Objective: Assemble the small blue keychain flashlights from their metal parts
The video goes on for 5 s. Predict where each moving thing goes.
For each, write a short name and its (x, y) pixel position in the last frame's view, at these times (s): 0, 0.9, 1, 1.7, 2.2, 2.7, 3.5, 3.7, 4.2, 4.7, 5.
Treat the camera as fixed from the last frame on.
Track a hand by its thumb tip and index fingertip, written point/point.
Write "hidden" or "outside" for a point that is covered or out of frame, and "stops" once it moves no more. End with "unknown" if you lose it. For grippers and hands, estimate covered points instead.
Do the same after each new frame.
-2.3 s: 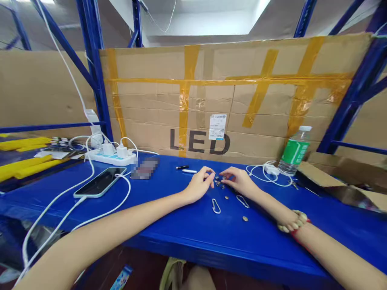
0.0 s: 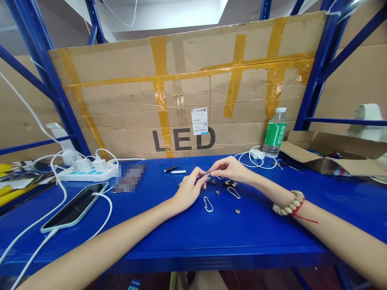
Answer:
button cell battery: (209, 172) (210, 181) (209, 181) (206, 173) (209, 179) (209, 180) (209, 176) hidden hidden hidden hidden
right hand: (209, 175)/(208, 173) (209, 185)/(217, 191) (209, 185)/(217, 192) (208, 174)/(207, 172) (209, 180)/(211, 178) (209, 181)/(211, 181) (206, 178)/(215, 183) (208, 176)/(217, 182) (207, 177)/(218, 182) (208, 173)/(206, 170) (209, 175)/(209, 174)

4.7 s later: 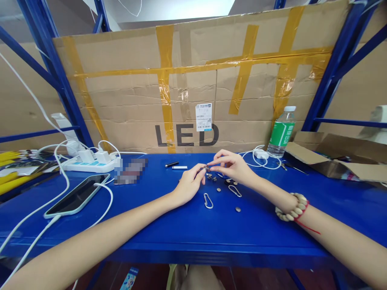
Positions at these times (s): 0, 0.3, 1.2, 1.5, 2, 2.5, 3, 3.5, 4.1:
blue flashlight body: (200, 171) (201, 172) (203, 175) (203, 177) (202, 179) (202, 179) (203, 181) (204, 180) (202, 176)
left hand: (206, 168)/(209, 173) (207, 172)/(209, 179) (208, 176)/(210, 179) (208, 177)/(209, 180) (209, 180)/(209, 180) (210, 181)/(207, 182) (212, 182)/(210, 184) (211, 182)/(214, 173) (209, 176)/(213, 176)
right hand: (210, 169)/(208, 166) (211, 171)/(210, 171) (211, 175)/(214, 176) (210, 176)/(215, 178) (209, 178)/(215, 180) (210, 179)/(215, 179) (212, 179)/(219, 182) (213, 181)/(215, 181) (209, 175)/(214, 175)

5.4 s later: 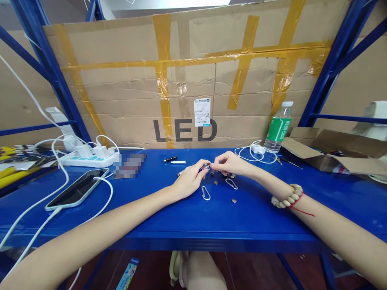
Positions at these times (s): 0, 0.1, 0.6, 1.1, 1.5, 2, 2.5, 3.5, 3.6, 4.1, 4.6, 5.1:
left hand: (207, 169)/(212, 165) (207, 169)/(213, 164) (205, 168)/(209, 166) (204, 165)/(208, 169) (203, 165)/(206, 169) (208, 169)/(207, 176) (207, 170)/(208, 174) (204, 169)/(210, 166) (203, 168)/(208, 166) (204, 164)/(207, 167) (205, 168)/(207, 170) (205, 170)/(204, 172)
right hand: (207, 166)/(214, 172) (207, 167)/(213, 173) (206, 165)/(213, 170) (206, 166)/(205, 161) (205, 164)/(205, 161) (208, 167)/(209, 167) (207, 169)/(211, 169) (204, 164)/(209, 172) (204, 164)/(210, 170) (207, 164)/(207, 161) (207, 167)/(209, 167) (208, 169)/(210, 169)

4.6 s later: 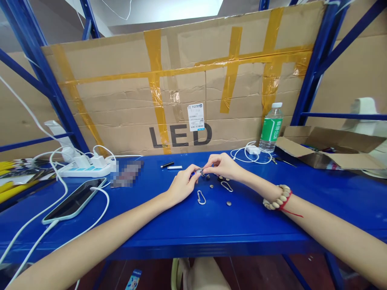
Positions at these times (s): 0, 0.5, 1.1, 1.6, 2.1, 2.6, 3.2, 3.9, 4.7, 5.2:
blue flashlight body: (195, 172) (197, 175) (201, 172) (196, 170) (193, 173) (195, 173) (195, 171) (189, 169) (170, 160) (168, 158)
blue flashlight end cap: hidden hidden hidden hidden hidden hidden hidden (214, 169) (208, 152) (209, 149)
left hand: (200, 172)/(201, 174) (200, 175)/(198, 177) (200, 170)/(203, 167) (201, 171)/(201, 178) (201, 175)/(200, 182) (198, 174)/(201, 176) (198, 173)/(202, 165) (196, 168)/(197, 160) (179, 159)/(176, 160) (178, 156)/(174, 156)
right hand: (201, 172)/(204, 171) (202, 173)/(204, 174) (201, 166)/(206, 170) (204, 171)/(202, 168) (202, 175)/(204, 174) (198, 173)/(204, 176) (198, 172)/(202, 173) (213, 171)/(216, 168) (209, 154)/(208, 154) (209, 150)/(208, 152)

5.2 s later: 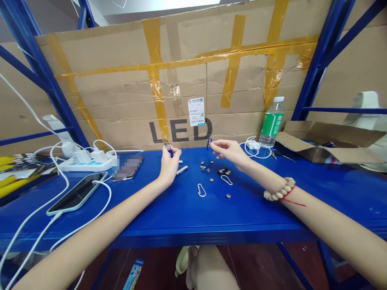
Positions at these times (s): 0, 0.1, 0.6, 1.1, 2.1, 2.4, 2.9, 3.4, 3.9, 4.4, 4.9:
blue flashlight body: (169, 151) (177, 154) (188, 159) (188, 161) (193, 158) (194, 158) (176, 160) (162, 168) stops
silver flashlight body: (182, 170) (182, 170) (182, 170) (182, 170) (182, 170) (182, 170) (182, 170) (184, 168) (193, 162) stops
blue flashlight end cap: (209, 143) (207, 147) (197, 162) (198, 167) (204, 151) (200, 154) hidden hidden hidden hidden hidden
left hand: (179, 150)/(175, 150) (188, 152)/(183, 153) (199, 160)/(191, 164) (196, 160)/(190, 165) (198, 159)/(197, 165) (199, 160)/(197, 166) (176, 159)/(177, 160) (189, 168)/(185, 168) (199, 165)/(196, 162) (202, 170)/(201, 169) (201, 168)/(201, 168)
right hand: (210, 144)/(208, 146) (207, 148)/(205, 150) (198, 165)/(193, 152) (198, 172)/(198, 173) (204, 153)/(204, 158) (201, 157)/(199, 160) (205, 160)/(200, 153) (205, 171)/(203, 168) (207, 168)/(203, 167) (206, 165)/(208, 166) (199, 164)/(198, 166)

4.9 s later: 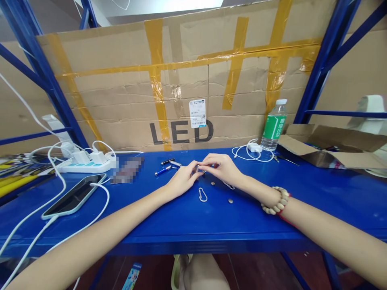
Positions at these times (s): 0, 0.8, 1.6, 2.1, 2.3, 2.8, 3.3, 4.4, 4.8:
silver flashlight body: (196, 169) (196, 170) (194, 170) (190, 165) stops
left hand: (203, 171)/(202, 171) (201, 172)/(200, 174) (201, 169)/(199, 175) (194, 164)/(194, 170) (194, 165)/(197, 168) (196, 162)/(198, 167) (196, 162)/(199, 168) (197, 161)/(194, 171) (196, 162)/(194, 171)
right hand: (200, 167)/(200, 169) (206, 173)/(206, 172) (199, 166)/(200, 170) (204, 169)/(198, 165) (207, 169)/(203, 163) (209, 173)/(211, 172) (207, 171)/(205, 170) (205, 173)/(204, 172) (204, 173)/(203, 173)

